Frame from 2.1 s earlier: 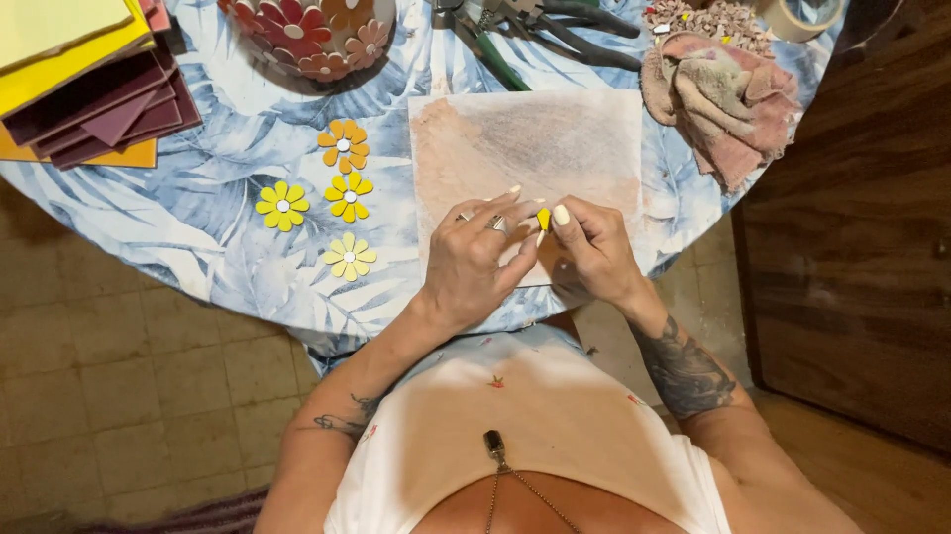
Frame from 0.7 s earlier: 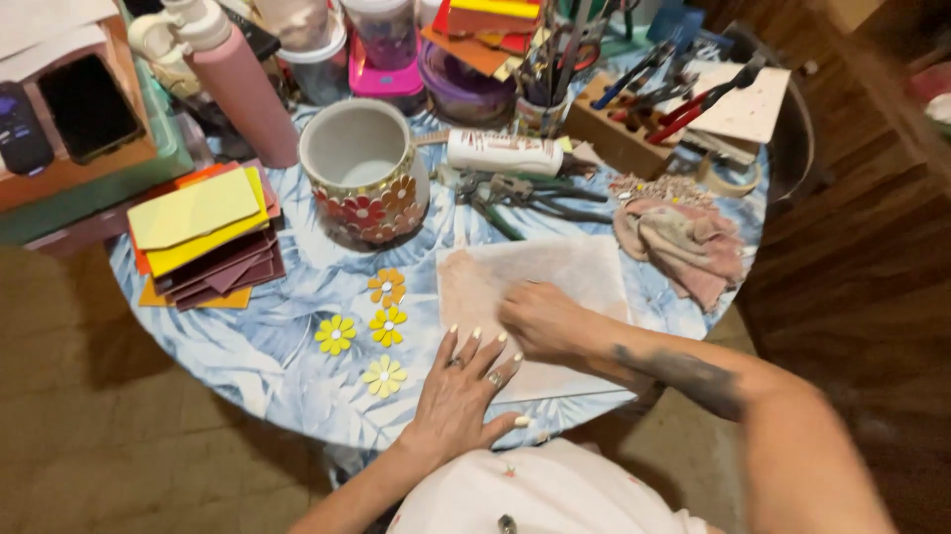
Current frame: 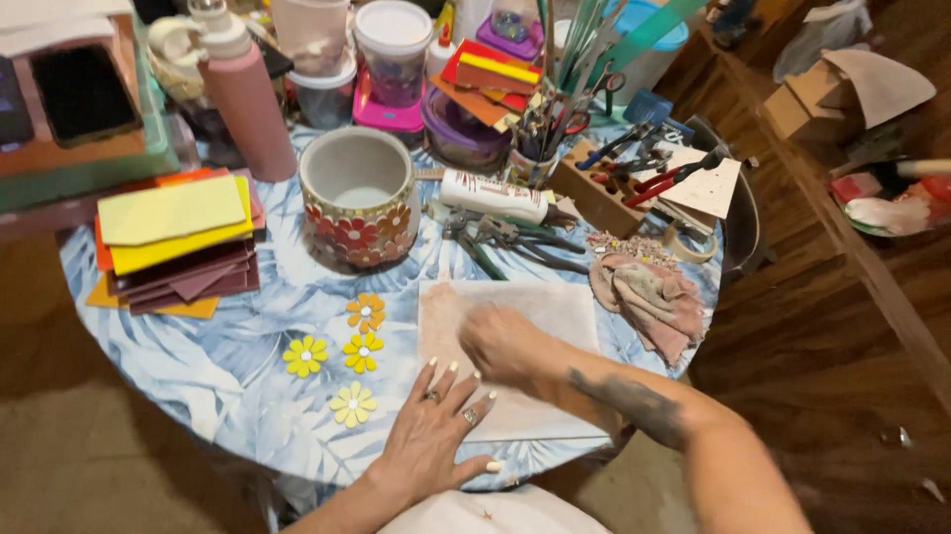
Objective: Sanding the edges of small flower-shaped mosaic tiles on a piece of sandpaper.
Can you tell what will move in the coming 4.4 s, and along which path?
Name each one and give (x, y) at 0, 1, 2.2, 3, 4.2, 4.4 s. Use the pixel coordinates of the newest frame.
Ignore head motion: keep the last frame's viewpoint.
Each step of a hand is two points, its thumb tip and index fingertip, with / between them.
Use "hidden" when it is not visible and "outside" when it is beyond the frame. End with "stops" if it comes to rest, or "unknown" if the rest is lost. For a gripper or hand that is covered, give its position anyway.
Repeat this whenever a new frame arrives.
left hand: (493, 466)/(488, 401) (492, 467)/(490, 398) (506, 354)/(507, 318) (510, 420)/(498, 376) (501, 459)/(490, 388) (501, 460)/(490, 389)
right hand: (475, 343)/(481, 358) (521, 387)/(531, 385) (523, 334)/(536, 355) (562, 380)/(571, 378) (449, 298)/(462, 300) (491, 359)/(501, 359)

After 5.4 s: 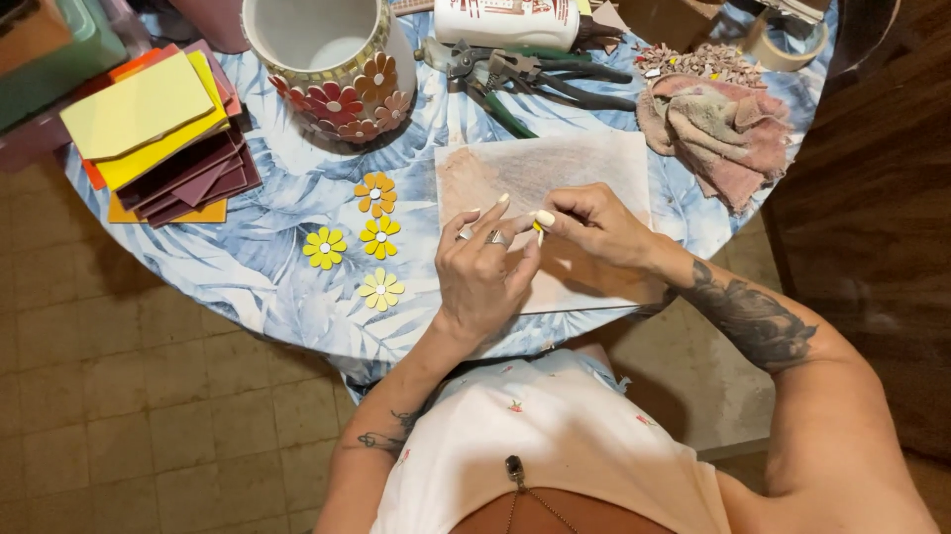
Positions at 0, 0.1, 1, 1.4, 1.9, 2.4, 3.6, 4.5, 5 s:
left hand: (536, 239)/(534, 221) (534, 240)/(532, 222) (537, 320)/(520, 262) (532, 326)/(519, 262) (534, 326)/(516, 261) (528, 257)/(525, 228) (519, 312)/(512, 269) (523, 321)/(510, 267) (517, 274)/(512, 234)
right hand: (542, 217)/(554, 234) (541, 222)/(554, 237) (508, 227)/(518, 225) (506, 232)/(517, 232) (583, 212)/(590, 207) (536, 232)/(543, 252) (465, 171)/(478, 183) (504, 235)/(518, 233) (546, 231)/(556, 248)

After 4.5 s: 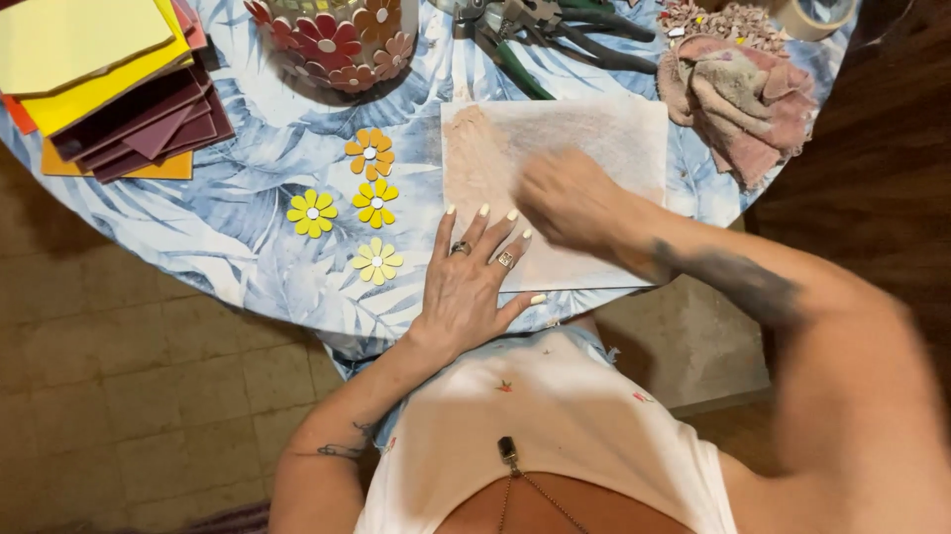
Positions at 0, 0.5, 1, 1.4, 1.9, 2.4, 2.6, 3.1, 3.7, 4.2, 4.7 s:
small yellow petal tile: hidden (566, 204) (563, 214) (565, 218) (568, 222) (571, 227) (548, 224) (550, 230) (542, 243) (537, 247) hidden
left hand: (538, 296)/(526, 239) (541, 248)/(537, 204) (556, 231)/(558, 212) (552, 255)/(545, 217) (538, 281)/(526, 239) (549, 252)/(554, 206) (535, 250)/(549, 209) (530, 255)/(546, 219) (525, 259)/(547, 229) (528, 259)/(536, 235) (530, 258)/(537, 244)
right hand: (518, 203)/(532, 201) (573, 201)/(580, 220) (565, 209)/(577, 233) (590, 228)/(607, 230) (473, 141)/(493, 151) (577, 230)/(576, 248) (551, 223)/(541, 246) (564, 230)/(557, 263) (524, 254)/(542, 280) (543, 245)/(548, 271) (539, 242)/(539, 269)

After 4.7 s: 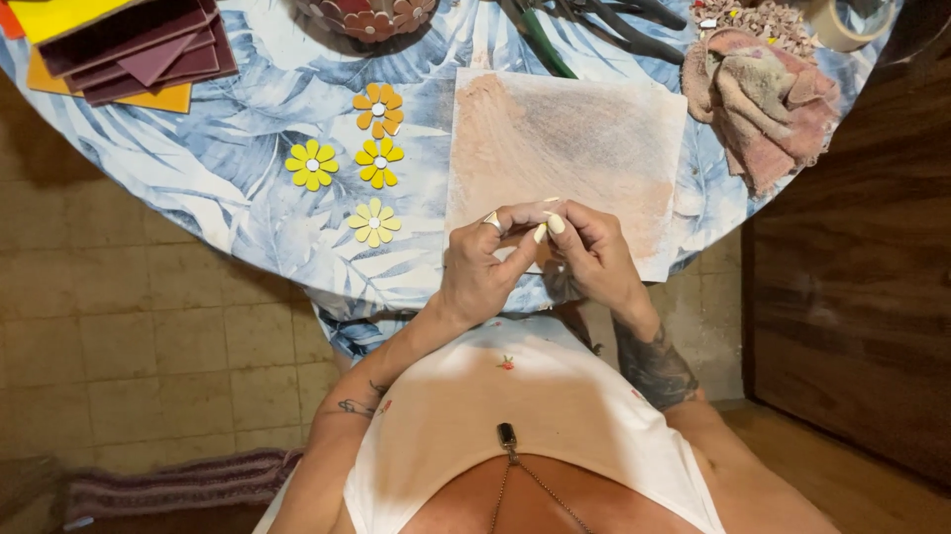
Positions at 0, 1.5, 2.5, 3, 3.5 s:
left hand: (538, 230)/(547, 216) (533, 294)/(531, 235) (530, 299)/(525, 236) (537, 223)/(541, 191) (535, 208)/(547, 183)
right hand: (549, 214)/(545, 243) (613, 193)/(620, 194) (578, 183)/(571, 178) (556, 204)/(552, 230) (556, 189)/(549, 218)

